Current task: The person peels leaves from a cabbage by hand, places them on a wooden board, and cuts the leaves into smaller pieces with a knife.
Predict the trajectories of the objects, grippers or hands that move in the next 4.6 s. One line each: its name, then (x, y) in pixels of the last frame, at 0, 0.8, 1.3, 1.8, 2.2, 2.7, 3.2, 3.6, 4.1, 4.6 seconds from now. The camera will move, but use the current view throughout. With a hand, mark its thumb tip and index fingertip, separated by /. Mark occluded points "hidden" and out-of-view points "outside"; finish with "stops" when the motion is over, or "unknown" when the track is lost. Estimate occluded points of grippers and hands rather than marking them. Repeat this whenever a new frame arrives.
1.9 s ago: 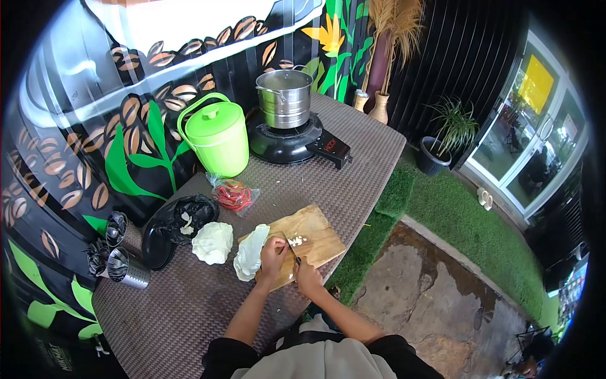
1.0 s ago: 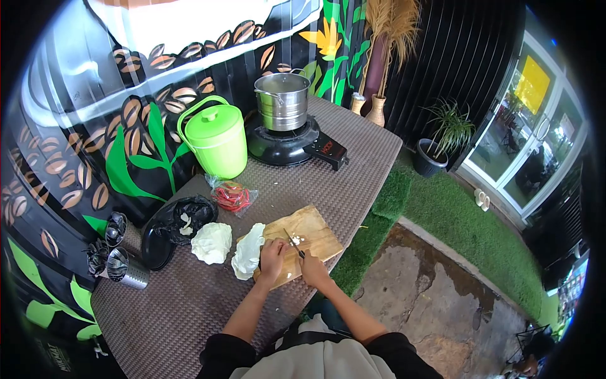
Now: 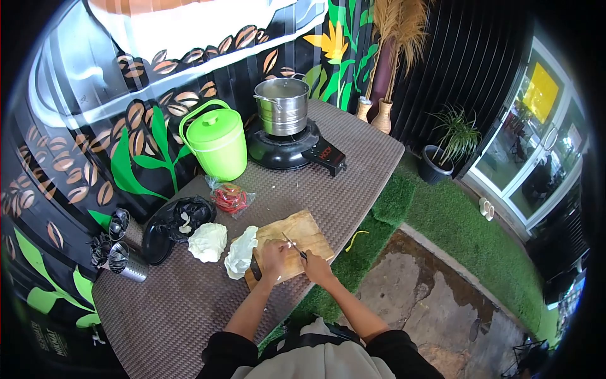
black-handled kitchen knife: (296, 248) (293, 251) (291, 251) (291, 250) (294, 243) (295, 248) (288, 252) (285, 254) (290, 233) (274, 240)
large pale cabbage leaf: (241, 253) (241, 253) (241, 253) (241, 253) (241, 253) (241, 253) (241, 253) (225, 252) (263, 245) (255, 261)
left hand: (288, 246)/(287, 244) (286, 248)/(287, 245) (284, 248)/(285, 246) (284, 249)/(284, 247) (285, 248)/(285, 245) (284, 245)/(285, 242) (256, 238)/(248, 218) (237, 250)/(233, 231) (255, 223)/(256, 224) (248, 258)/(249, 235)
right hand: (302, 258)/(308, 258) (296, 263)/(304, 263) (294, 261)/(302, 262) (293, 263)/(301, 264) (295, 253)/(302, 255) (297, 257)/(302, 259) (290, 262)/(298, 264) (289, 263)/(297, 264) (277, 254)/(293, 249) (274, 255)/(280, 244)

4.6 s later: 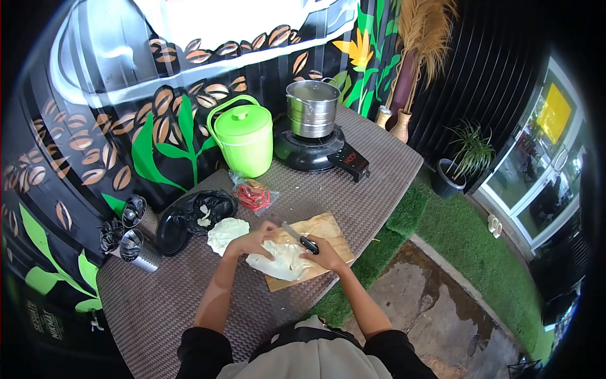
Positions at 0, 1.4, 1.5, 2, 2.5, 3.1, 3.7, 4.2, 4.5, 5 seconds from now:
black-handled kitchen knife: (301, 240) (298, 258) (300, 262) (308, 239) (298, 229) (304, 233) (309, 258) (316, 252) (319, 248) (307, 262)
large pale cabbage leaf: (279, 260) (282, 257) (283, 256) (263, 255) (264, 240) (267, 234) stops
small white piece of cabbage leaf: hidden (302, 243) (302, 243) (302, 243) (299, 236) (295, 254) (276, 251) (286, 253) stops
left hand: (273, 256)/(275, 233) (285, 240)/(280, 237) (285, 239)/(280, 237) (265, 239)/(262, 234) (250, 229)/(252, 220) (293, 255)/(287, 251) (277, 252)/(272, 247) (286, 249)/(280, 247) (284, 251)/(280, 246) (292, 258)/(289, 252)
right hand: (300, 254)/(306, 244) (301, 269)/(307, 273) (305, 273)/(312, 277) (312, 252)/(319, 248) (305, 241)/(309, 237) (301, 249)/(305, 254) (314, 267)/(318, 270) (320, 262)/(323, 264) (323, 256)/(326, 260) (318, 274)/(320, 277)

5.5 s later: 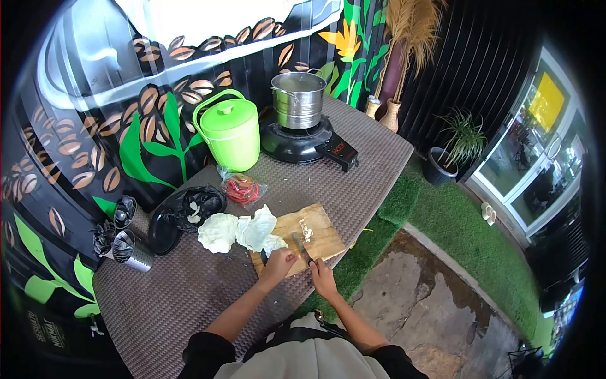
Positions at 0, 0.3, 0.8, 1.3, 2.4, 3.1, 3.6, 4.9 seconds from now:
small white piece of cabbage leaf: (275, 244) (275, 244) (275, 244) (275, 244) (275, 244) (275, 244) (277, 236) (289, 244)
left hand: (300, 259)/(294, 257) (299, 247)/(297, 247) (299, 249)/(297, 248) (298, 249)/(296, 247) (295, 248)/(294, 248) (294, 252)/(293, 250) (290, 246)/(287, 242) (287, 243)/(283, 240)
right hand: (313, 262)/(315, 267) (316, 263)/(319, 268) (311, 267)/(317, 268) (307, 258)/(313, 258) (301, 263)/(309, 263) (299, 261)/(307, 262) (302, 260)/(309, 260) (306, 256)/(311, 259)

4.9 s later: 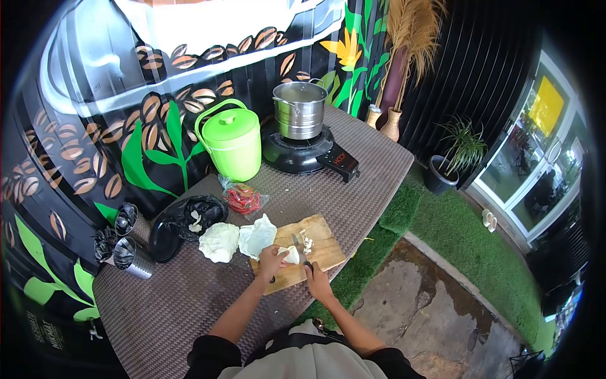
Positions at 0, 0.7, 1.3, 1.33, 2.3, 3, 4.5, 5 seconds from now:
left hand: (288, 253)/(284, 250) (287, 256)/(283, 252) (285, 255)/(282, 252) (285, 255)/(282, 252) (286, 258)/(286, 252) (290, 266)/(290, 258) stops
right hand: (307, 267)/(312, 270) (299, 274)/(306, 274) (298, 275)/(305, 274) (299, 277)/(307, 276) (301, 260)/(306, 256) (306, 271)/(312, 271) (301, 273)/(308, 272) (299, 275)/(306, 273)

